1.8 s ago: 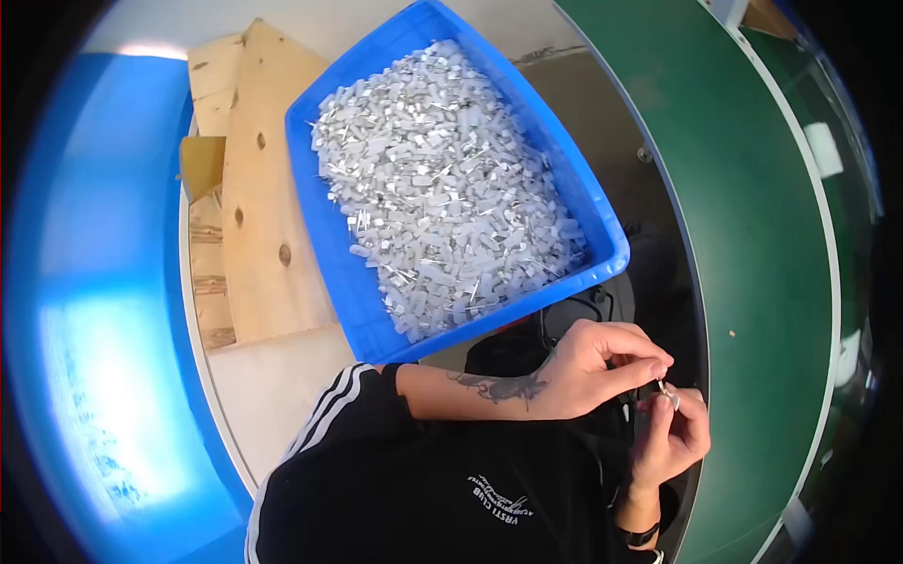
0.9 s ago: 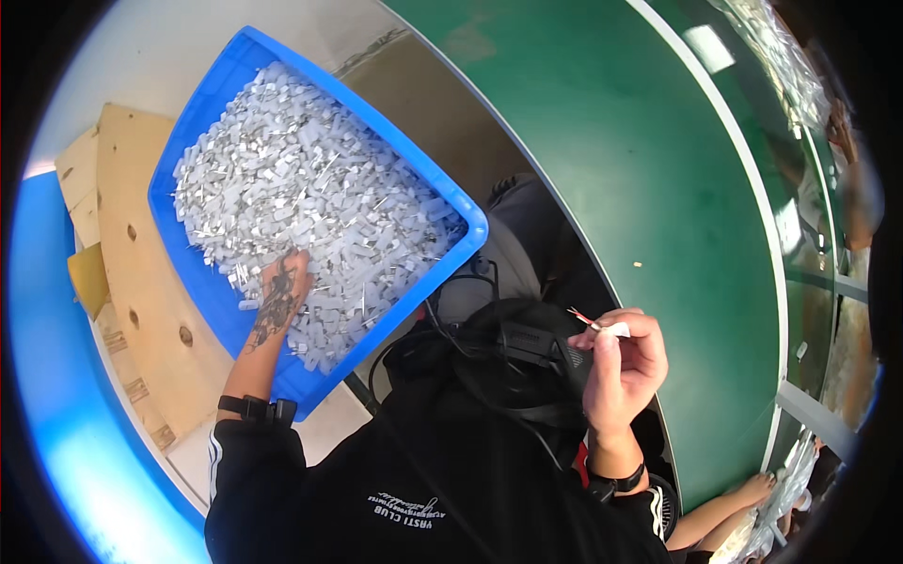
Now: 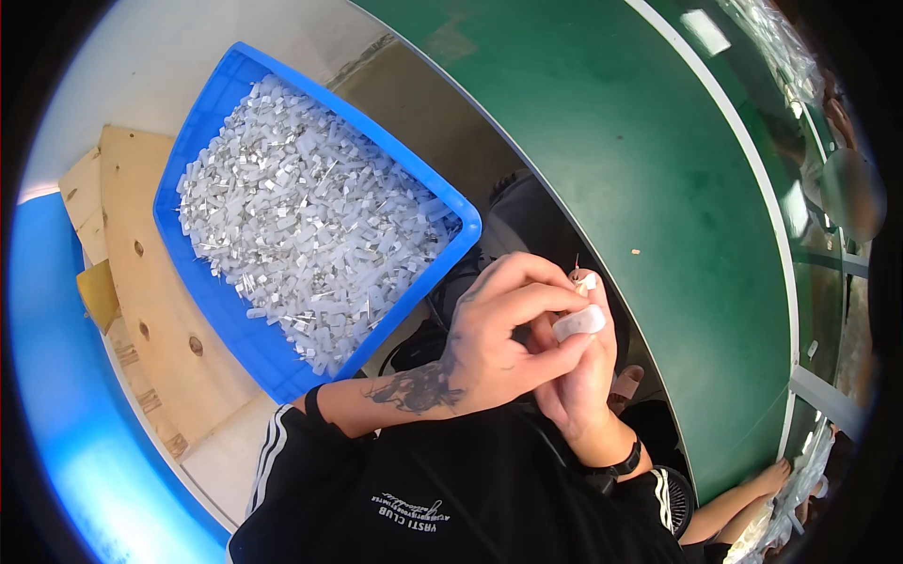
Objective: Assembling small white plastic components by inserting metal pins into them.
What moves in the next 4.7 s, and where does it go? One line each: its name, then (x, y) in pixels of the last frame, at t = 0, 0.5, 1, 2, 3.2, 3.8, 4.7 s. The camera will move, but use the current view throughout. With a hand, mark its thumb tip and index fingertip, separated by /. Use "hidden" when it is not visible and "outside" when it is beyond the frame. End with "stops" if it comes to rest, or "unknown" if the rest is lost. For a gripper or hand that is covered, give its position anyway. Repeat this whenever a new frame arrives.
metal pin with red wires and white tag: (583, 282) (634, 298) (651, 292) (617, 362) (625, 370) (637, 389) (632, 396)
white plastic cap: (578, 323) (582, 299) (625, 361) (573, 337) (582, 350) (594, 355) (595, 364)
left hand: (575, 333)/(582, 297) (578, 306)/(590, 269) (597, 385)/(625, 349) (566, 364)/(585, 311) (575, 371)/(600, 326) (583, 373)/(608, 334) (582, 385)/(604, 343)
right hand: (580, 291)/(574, 281) (632, 301)/(625, 297) (650, 294)/(639, 289) (624, 372)/(642, 358) (604, 365)/(622, 348) (608, 366)/(616, 357) (608, 378)/(616, 374)

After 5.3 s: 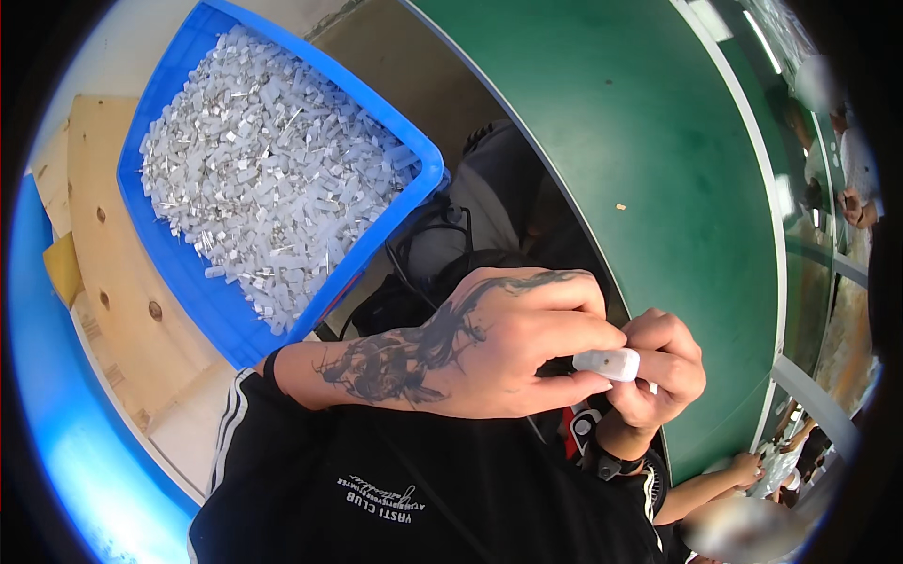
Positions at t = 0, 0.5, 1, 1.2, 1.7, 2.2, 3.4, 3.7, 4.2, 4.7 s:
metal pin with red wires and white tag: (622, 369) (629, 366) (637, 362) (636, 366) (631, 376) (649, 365) (626, 367) (618, 356) (604, 349) (598, 363)
white plastic cap: (607, 364) (618, 375) (590, 293) (585, 330) (566, 346) (556, 313) (577, 333) (576, 330) (587, 336) (585, 342)
left hand: (591, 371)/(613, 338) (595, 384)/(618, 348) (568, 330)/(610, 322) (570, 353)/(610, 348) (558, 358)/(592, 361) (561, 350)/(604, 338) (566, 366)/(611, 287) (565, 353)/(601, 299) (569, 353)/(598, 312) (572, 357)/(592, 324)
right hand: (602, 359)/(615, 354) (612, 371)/(630, 355) (613, 346)/(624, 343) (608, 348)/(619, 349) (599, 362)/(609, 360) (619, 352)/(630, 350) (607, 356)/(630, 350) (612, 351)/(630, 342) (595, 349)/(613, 343) (601, 365)/(614, 357)

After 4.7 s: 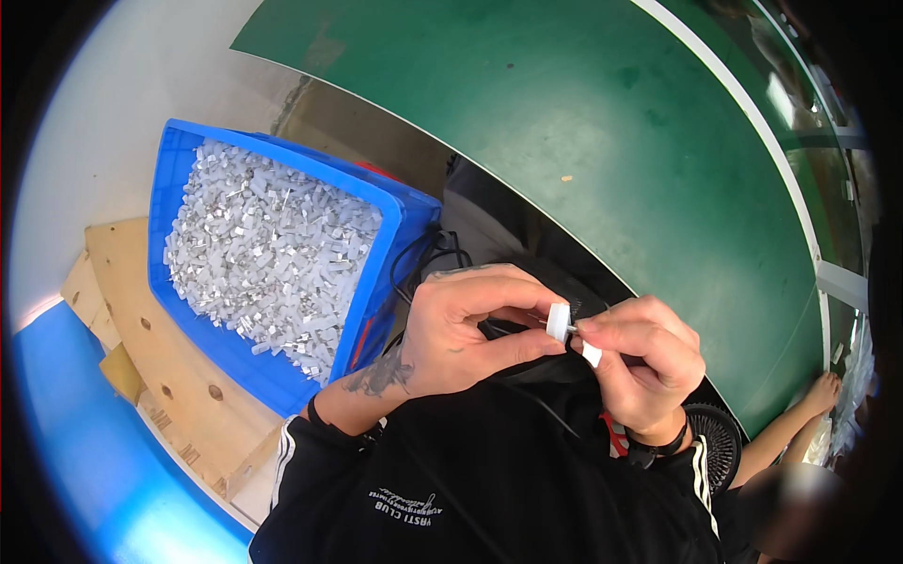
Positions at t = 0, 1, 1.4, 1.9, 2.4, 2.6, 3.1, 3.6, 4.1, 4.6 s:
metal pin with red wires and white tag: (580, 338) hidden hidden hidden (648, 200) (592, 229) hidden hidden hidden hidden
white plastic cap: (559, 321) (614, 363) (606, 366) (788, 153) (619, 205) (561, 236) (574, 223) hidden hidden hidden
left hand: (550, 340)/(558, 302) (597, 377)/(619, 336) (588, 380)/(615, 342) (326, 316)/(323, 292) (433, 311)/(413, 262) (512, 310)/(494, 235) (507, 310)/(495, 249) (304, 326)/(301, 309) (305, 322)/(295, 308) (388, 336)/(392, 286)
right hand: (590, 339)/(589, 329) (600, 359)/(610, 346) (590, 363)/(603, 349) (802, 170)/(786, 158) (658, 213)/(638, 203) (600, 242)/(583, 230) (637, 213)/(614, 206) (805, 138)/(796, 129) (715, 199)/(710, 160) (440, 337)/(401, 306)

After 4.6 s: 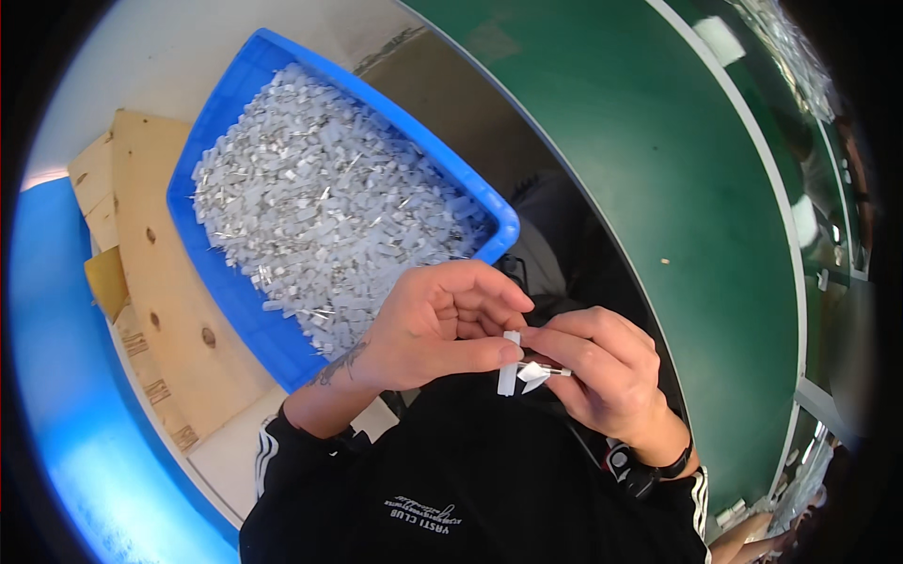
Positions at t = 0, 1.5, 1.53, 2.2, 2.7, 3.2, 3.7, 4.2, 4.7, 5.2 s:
white plastic cap with wired pin: (511, 362) (657, 384) (656, 384) (704, 352) hidden hidden hidden hidden hidden hidden
white plastic cap with wired pin: hidden hidden hidden hidden hidden hidden (400, 308) (591, 336) (611, 351) (627, 358)
left hand: (504, 351)/(522, 305) (653, 398)/(672, 366) (652, 397)/(671, 366) (614, 386)/(634, 327) (279, 299)/(278, 288) (290, 304)/(280, 298) (366, 304)/(378, 287) (554, 367)/(567, 309) (580, 371)/(594, 334) (612, 393)/(633, 339)
right hand: (540, 362)/(537, 329) (658, 389)/(660, 375) (660, 392)/(661, 376) (723, 358)/(715, 330) unknown

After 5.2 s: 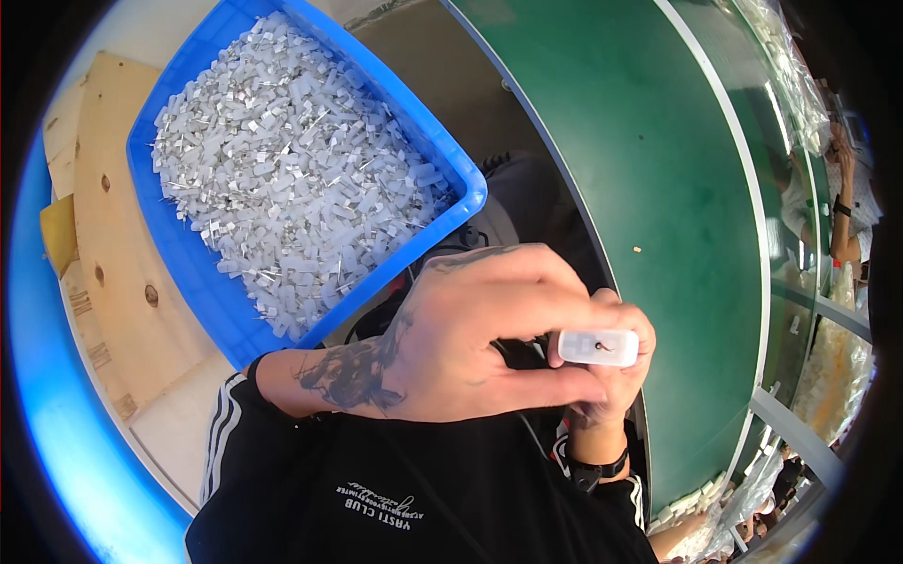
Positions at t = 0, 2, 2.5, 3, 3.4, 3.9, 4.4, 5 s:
white plastic cap with wired pin: hidden hidden hidden (487, 352) (581, 358) (587, 364) (593, 354) (596, 364)
left hand: (581, 384)/(610, 327) (227, 249)/(241, 236) (213, 239)/(217, 226) (462, 331)/(486, 315) (541, 362)/(572, 329) (565, 369)/(596, 350) (573, 377)/(600, 341) (584, 381)/(610, 349)

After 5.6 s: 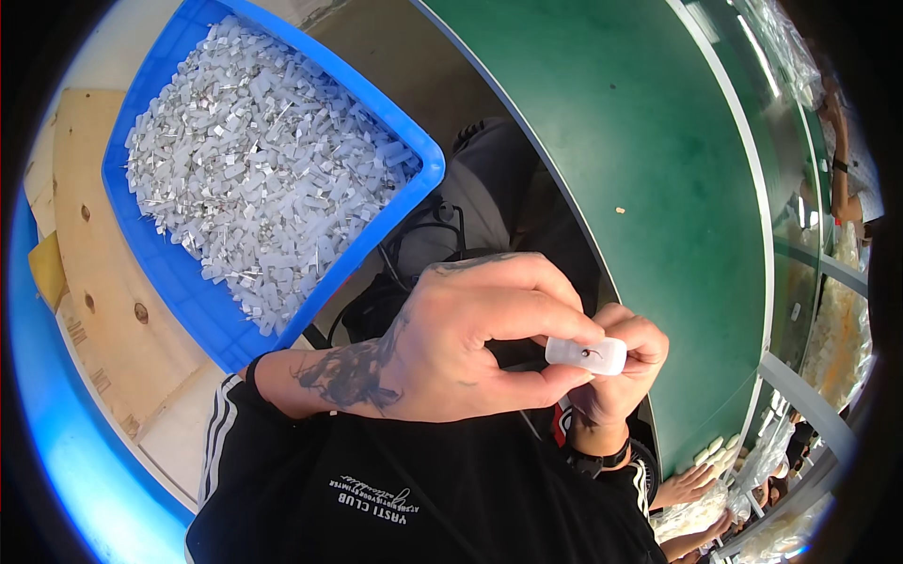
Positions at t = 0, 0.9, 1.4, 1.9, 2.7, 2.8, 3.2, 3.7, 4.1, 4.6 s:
white plastic cap with wired pin: hidden hidden hidden (426, 290) (581, 322) (577, 316) (611, 345) (614, 358) (614, 355) (626, 348)
left hand: (567, 369)/(599, 335) (66, 325)/(37, 302) (206, 241)/(192, 227) (411, 269)/(433, 236) (551, 335)/(566, 320) (549, 327)/(560, 317) (596, 373)/(630, 320) (599, 373)/(635, 342) (591, 368)/(626, 332) (593, 374)/(619, 336)
right hand: (582, 356)/(589, 347) (819, 247)/(816, 241) (715, 311)/(730, 287) (486, 289)/(486, 240) (578, 321)/(593, 309) (579, 316)/(593, 305) (607, 335)/(600, 322) (590, 352)/(594, 347) (594, 353)/(597, 344) (589, 351)/(592, 340)

